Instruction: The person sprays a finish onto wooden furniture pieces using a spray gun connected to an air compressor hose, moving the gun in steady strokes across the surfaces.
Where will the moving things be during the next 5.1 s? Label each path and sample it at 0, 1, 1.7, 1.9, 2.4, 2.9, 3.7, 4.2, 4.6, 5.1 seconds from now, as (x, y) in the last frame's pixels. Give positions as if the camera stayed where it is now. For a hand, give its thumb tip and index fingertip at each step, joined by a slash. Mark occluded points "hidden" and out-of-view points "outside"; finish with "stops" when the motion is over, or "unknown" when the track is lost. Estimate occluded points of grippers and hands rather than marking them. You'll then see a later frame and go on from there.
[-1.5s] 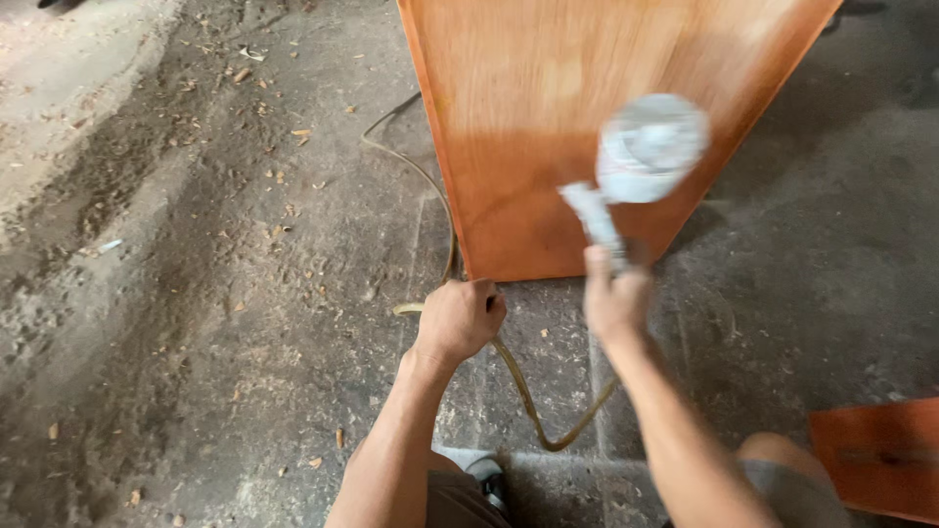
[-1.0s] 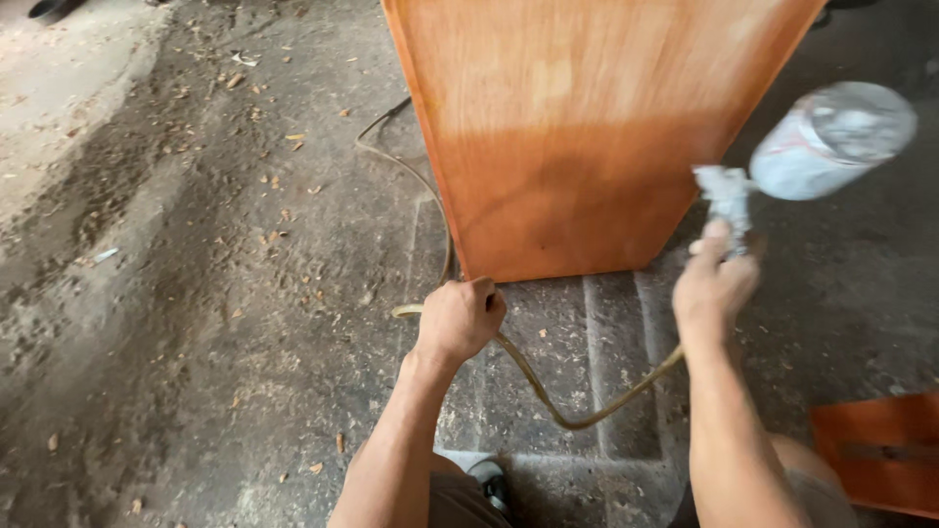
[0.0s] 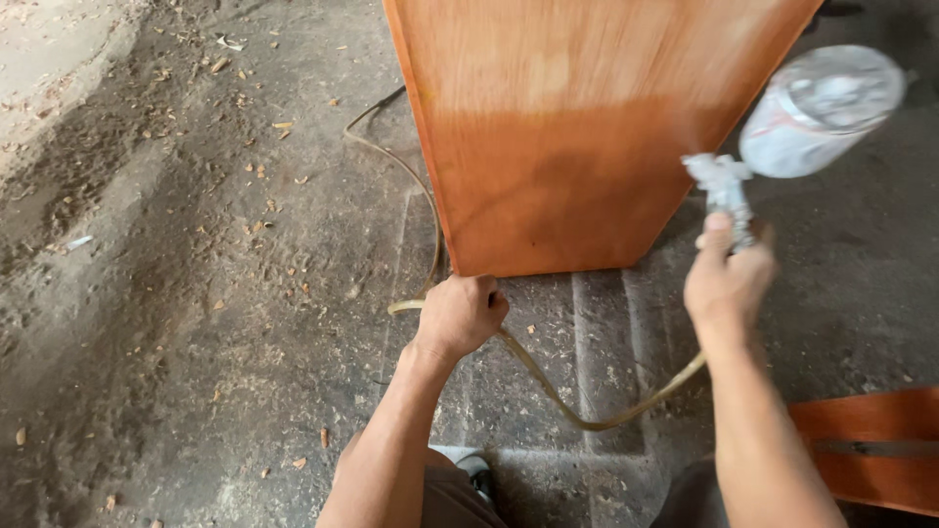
silver spray gun with paint cup: (760, 161) (601, 162) (676, 160) (556, 164) (673, 149) (770, 135) (684, 128) (756, 123) (502, 124) (804, 109)
yellowish air hose: (508, 337) (491, 340) (500, 336) (494, 336) (498, 335) (494, 330) (490, 330) (482, 329) (478, 325) (492, 322)
left hand: (497, 297)/(487, 301) (488, 291)/(476, 298) (493, 283)/(484, 289) (489, 280)/(475, 293) (489, 282)/(476, 294) (482, 276)/(468, 292) (475, 277)/(463, 293) (465, 270)/(454, 287) (462, 261)/(451, 282) (475, 265)/(463, 287)
right hand: (719, 215)/(727, 223) (577, 233)/(587, 229) (637, 222)/(634, 220) (534, 235)/(540, 234) (641, 221)/(651, 210) (718, 195)/(695, 221) (652, 200)/(665, 194) (705, 184)/(681, 202) (500, 208)/(509, 205) (750, 180)/(748, 181)

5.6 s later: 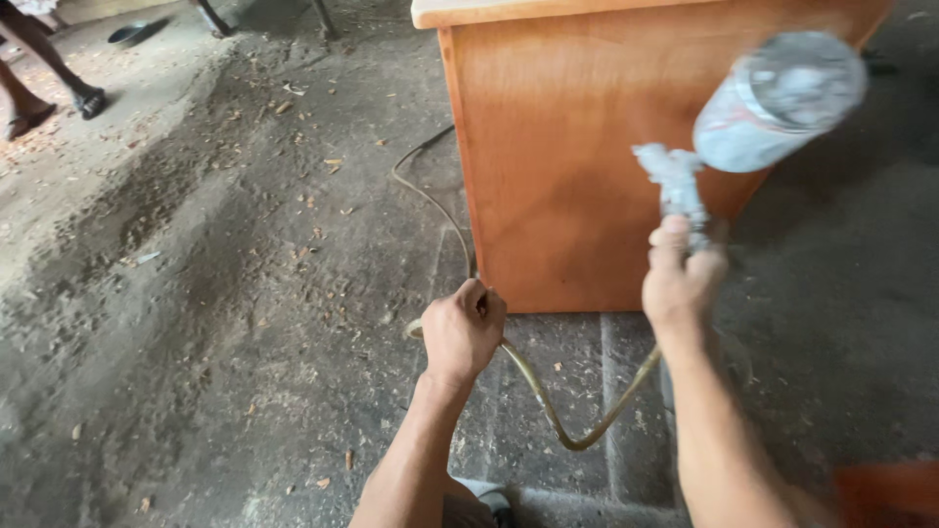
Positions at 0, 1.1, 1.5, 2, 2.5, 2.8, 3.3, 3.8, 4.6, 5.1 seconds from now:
silver spray gun with paint cup: (712, 154) (928, 159) (646, 136) (600, 123) (823, 130) outside (719, 106) (530, 107) outside outside
yellowish air hose: (509, 348) (517, 339) (499, 347) (500, 342) (524, 335) (533, 334) (506, 339) (493, 338) (533, 334) (536, 333)
left hand: (492, 290)/(481, 312) (499, 288)/(490, 304) (484, 285)/(470, 305) (483, 281)/(471, 303) (508, 279)/(494, 299) (514, 280)/(500, 302) (489, 278)/(478, 299) (475, 280)/(465, 301) (513, 281)/(503, 300) (514, 285)/(502, 306)
right hand: (678, 216)/(672, 221) (840, 205)/(842, 209) (621, 204)/(616, 209) (581, 202)/(585, 207) (774, 197)/(762, 204) (882, 184)/(877, 185) (682, 178)/(681, 182) (528, 191)/(536, 190) (875, 172)/(829, 201) outside

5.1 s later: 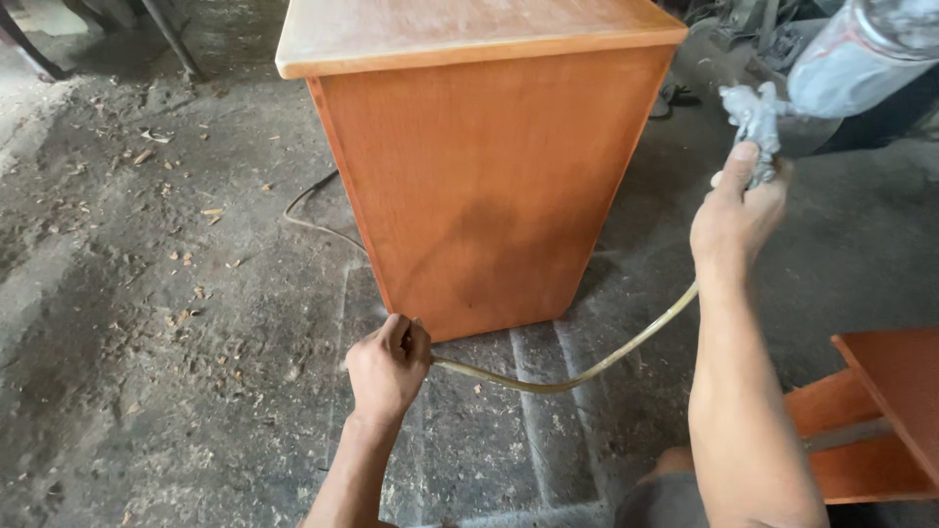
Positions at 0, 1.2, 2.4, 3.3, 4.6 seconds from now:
silver spray gun with paint cup: (803, 100) (243, 276) (795, 154) (593, 329) (727, 205)
yellowish air hose: (443, 364) outside (506, 350) (537, 393) (532, 361)
left hand: (415, 320)/(406, 344) outside (486, 366)/(463, 384) (512, 396)/(507, 397) (511, 364)/(504, 368)
right hand: (748, 146)/(746, 153) (288, 376)/(295, 391) (787, 228)/(789, 222) (611, 363)/(629, 354) (733, 279)/(757, 269)

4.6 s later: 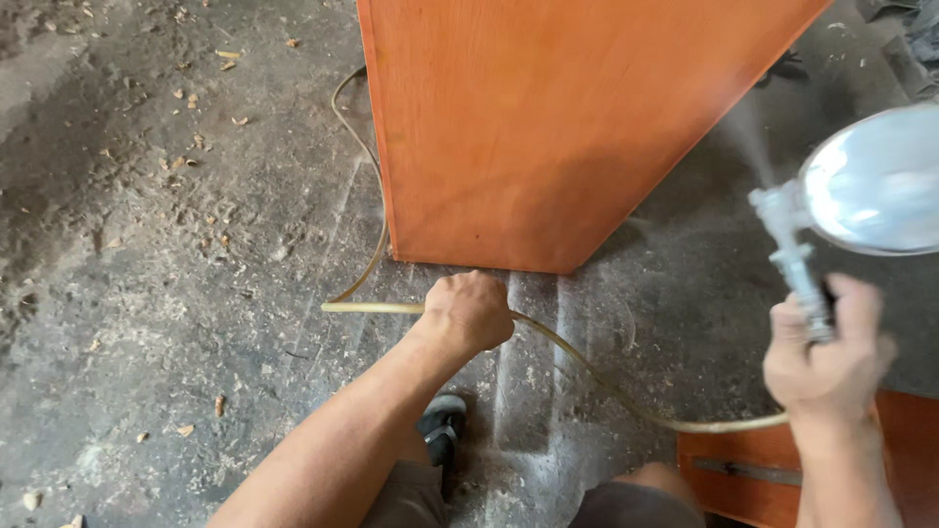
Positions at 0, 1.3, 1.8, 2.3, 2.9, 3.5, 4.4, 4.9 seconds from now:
silver spray gun with paint cup: (822, 208) (610, 292) (805, 209) (602, 293) (557, 292) (770, 182) (529, 303) (625, 234)
yellowish air hose: (522, 318) (538, 343) (505, 315) (493, 338) (506, 341) (487, 321) (496, 355) (484, 327)
left hand: (499, 315)/(490, 316) (510, 331)/(509, 332) (474, 312)/(474, 310) (464, 328)/(463, 326) (477, 322)/(471, 323) (470, 322)/(455, 305) (474, 341)/(478, 327) (458, 313)/(452, 305)
right hand: (787, 298)/(821, 295) (623, 346)/(637, 344) (759, 302)/(792, 283) (604, 345)/(627, 327) (571, 339)/(592, 332) (746, 291)/(764, 271) (546, 354)/(567, 338) (620, 301)/(648, 281)

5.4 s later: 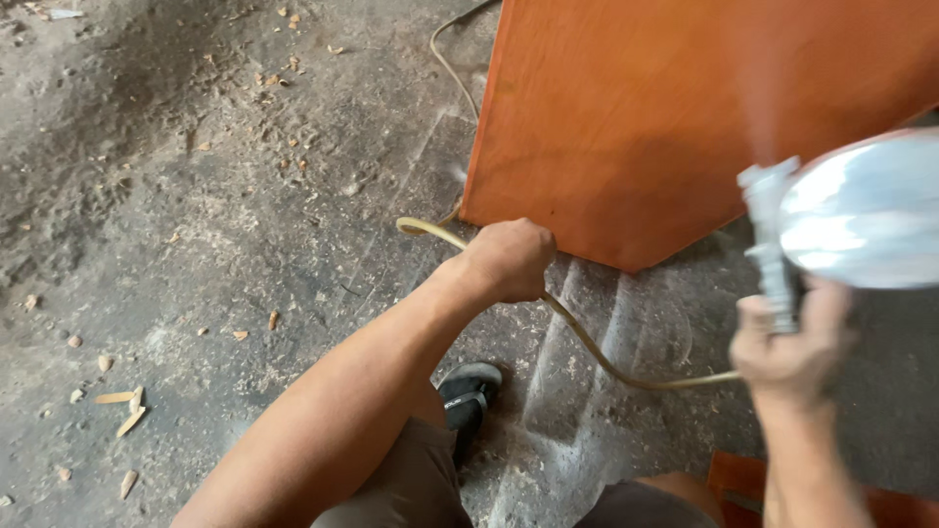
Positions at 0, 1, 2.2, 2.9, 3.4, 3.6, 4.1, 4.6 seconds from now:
silver spray gun with paint cup: (807, 227) (673, 248) (563, 281) (797, 149) (610, 224) (554, 243) (540, 212) (700, 63)
yellowish air hose: (553, 302) (556, 318) (533, 330) (524, 297) (500, 302) (498, 307) (495, 299) (491, 296)
left hand: (528, 286)/(523, 277) (538, 303)/(532, 293) (515, 317)/(515, 304) (506, 292)/(500, 272) (475, 284)/(473, 276) (475, 285)/(475, 280) (472, 276)/(473, 272) (465, 275)/(464, 268)
right hand: (766, 287)/(790, 267) (657, 306)/(686, 291) (571, 330)/(593, 321) (764, 249)/(780, 234) (599, 280)/(619, 265) (556, 294)/(576, 287) (542, 271)/(559, 262) (670, 192)/(696, 180)

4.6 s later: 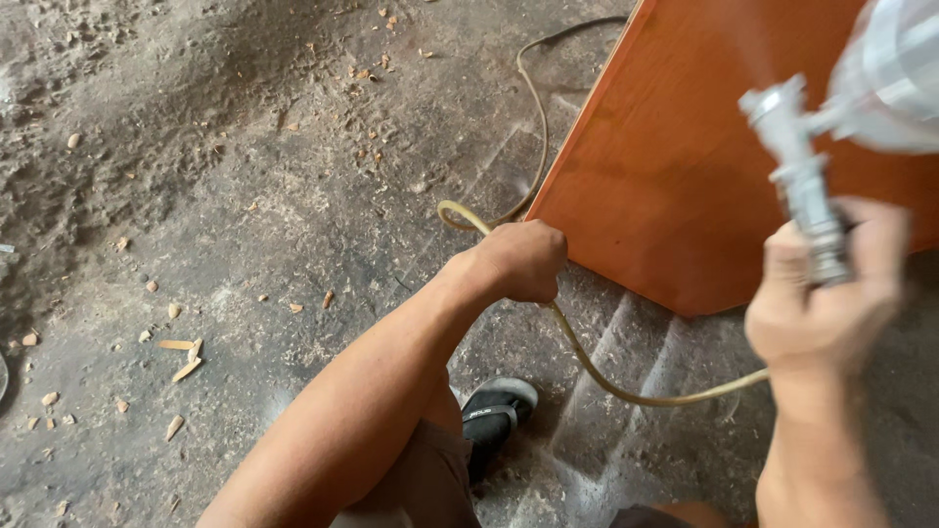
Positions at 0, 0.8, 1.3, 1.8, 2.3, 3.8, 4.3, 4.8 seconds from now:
silver spray gun with paint cup: (844, 120) (607, 188) (570, 269) (673, 320) (789, 364) outside hidden hidden
yellowish air hose: (559, 315) (539, 320) (542, 331) (573, 340) (601, 340) (569, 257) (621, 340) outside
left hand: (537, 290)/(537, 283) (524, 293)/(529, 287) (525, 300)/(528, 297) (558, 310)/(558, 306) (588, 303)/(584, 301) (553, 243)/(552, 228) (599, 277)/(597, 266) outside
right hand: (786, 245)/(812, 236) (594, 255)/(617, 258) (556, 312)/(572, 320) (639, 346)/(654, 362) (739, 384)/(747, 399) outside unknown

